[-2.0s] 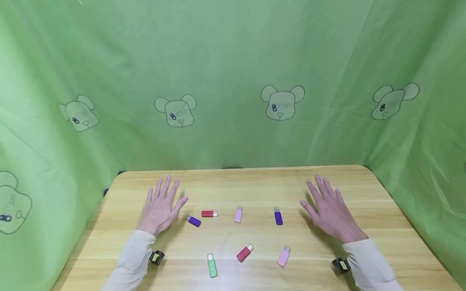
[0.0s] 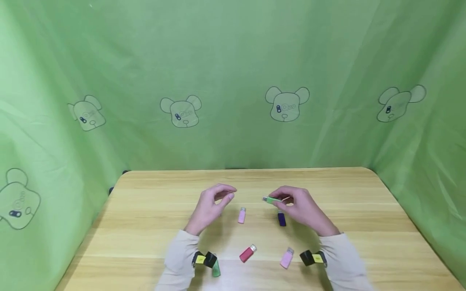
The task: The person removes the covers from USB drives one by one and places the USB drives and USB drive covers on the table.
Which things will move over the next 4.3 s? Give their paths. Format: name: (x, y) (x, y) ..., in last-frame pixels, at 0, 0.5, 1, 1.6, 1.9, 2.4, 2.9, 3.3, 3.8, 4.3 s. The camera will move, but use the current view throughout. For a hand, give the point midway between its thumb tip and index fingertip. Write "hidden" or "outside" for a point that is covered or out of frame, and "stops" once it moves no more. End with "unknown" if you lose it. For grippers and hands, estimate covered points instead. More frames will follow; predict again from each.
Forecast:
green USB drive: (272, 200) (252, 200) (250, 200) (250, 203) (251, 203) (252, 204) (268, 200) (264, 194) (254, 191) (252, 193)
clear USB cover: (264, 199) (245, 198) (243, 199) (244, 202) (244, 202) (245, 203) (227, 196) (228, 197) (229, 198) (235, 193)
left hand: (246, 192) (255, 194) (255, 197) (256, 200) (256, 200) (257, 200) (240, 194) (239, 194) (240, 197) (247, 192)
right hand: (282, 200) (264, 198) (260, 199) (262, 201) (263, 202) (263, 203) (277, 198) (272, 190) (265, 185) (263, 186)

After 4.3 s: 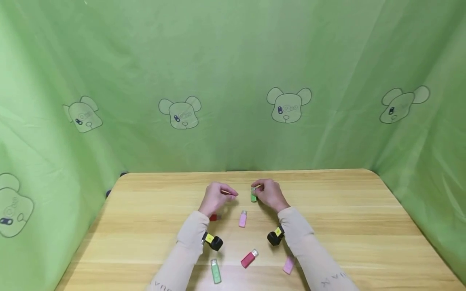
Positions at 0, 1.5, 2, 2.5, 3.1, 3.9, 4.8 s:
purple USB drive: (284, 224) (284, 224) (282, 221) (276, 212) (253, 211) stops
clear USB cover: hidden hidden (280, 215) (269, 209) (244, 210) stops
left hand: (248, 195) (252, 189) (234, 194) (237, 198) (253, 205) stops
right hand: (263, 189) (294, 211) (291, 217) (280, 212) (258, 211) stops

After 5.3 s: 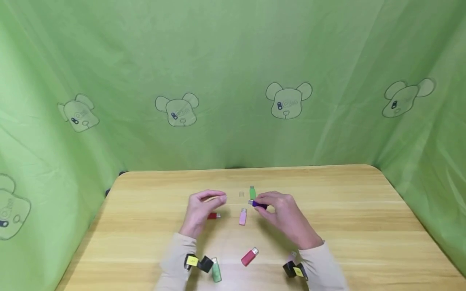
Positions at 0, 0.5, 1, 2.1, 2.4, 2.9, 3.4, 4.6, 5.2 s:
purple USB drive: (258, 205) (275, 195) (270, 191) stops
pink USB drive: (289, 262) (289, 262) (289, 262) (289, 262) (289, 262) (289, 262) (289, 265) (277, 212) (249, 204)
clear USB cover: (225, 197) (224, 199) (227, 200) hidden hidden hidden (262, 194) stops
clear USB cover: (293, 253) (293, 253) (293, 253) (293, 253) (293, 253) (293, 253) hidden (271, 210) (243, 202)
left hand: (239, 196) (235, 197) (239, 199) (276, 191) (276, 192) (274, 193) (264, 183) (244, 197) (251, 200)
right hand: (265, 204) (281, 193) (281, 192) (303, 218) (310, 217) (311, 230) (303, 252) (282, 211) (259, 204)

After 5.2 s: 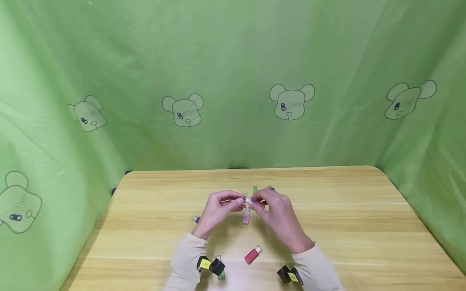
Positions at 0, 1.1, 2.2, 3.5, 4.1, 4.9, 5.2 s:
pink USB drive: (252, 202) (249, 207) (259, 206) (289, 189) stops
clear USB cover: (247, 200) (244, 205) (226, 198) (234, 199) (258, 191) hidden hidden
left hand: (254, 198) (255, 201) (241, 197) (247, 198) (270, 190) (297, 191) (297, 192)
right hand: (262, 202) (257, 208) (267, 207) (299, 187) (299, 187) (323, 186) (322, 187)

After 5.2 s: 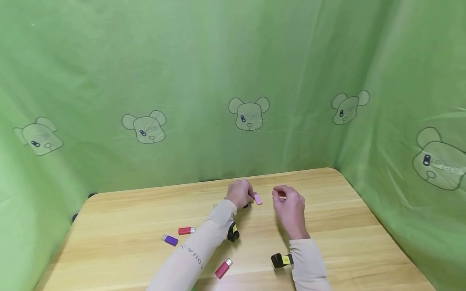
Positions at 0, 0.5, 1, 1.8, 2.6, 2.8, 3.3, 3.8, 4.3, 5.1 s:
red USB drive: (223, 269) (223, 269) (223, 269) (219, 270) (236, 209) (238, 208) (232, 211) (229, 211) (226, 216) (226, 218)
clear USB cover: (229, 262) (229, 262) (229, 262) hidden hidden (236, 215) (224, 215) (221, 213) (220, 216) (220, 218)
left hand: (264, 198) (252, 185) (216, 186) (194, 196) (204, 195) (211, 198) (231, 209) (232, 210) (232, 211) (228, 212)
right hand: (285, 190) (275, 189) (244, 221) (229, 268) (241, 211) (246, 205) (245, 207) (243, 209) (239, 213) (242, 215)

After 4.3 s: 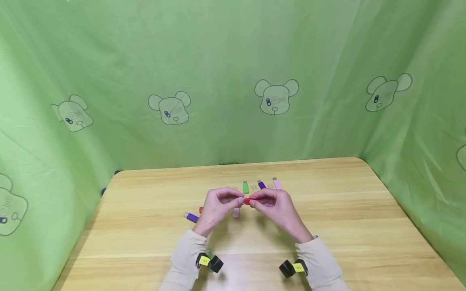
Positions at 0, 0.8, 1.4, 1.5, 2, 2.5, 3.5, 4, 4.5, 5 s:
red USB drive: (248, 201) (248, 203) (280, 190) (280, 190) (232, 185) (228, 186) (221, 188) stops
clear USB cover: (242, 200) (242, 203) (214, 194) (214, 194) (208, 195) (204, 194) (213, 189) stops
left hand: (255, 197) (251, 198) (225, 193) (225, 193) (220, 194) (216, 192) (225, 186) (225, 182) (212, 181) (208, 186)
right hand: (261, 200) (264, 201) (290, 190) (289, 190) (244, 185) (235, 184) (245, 184) (242, 194) (222, 237) (220, 255)

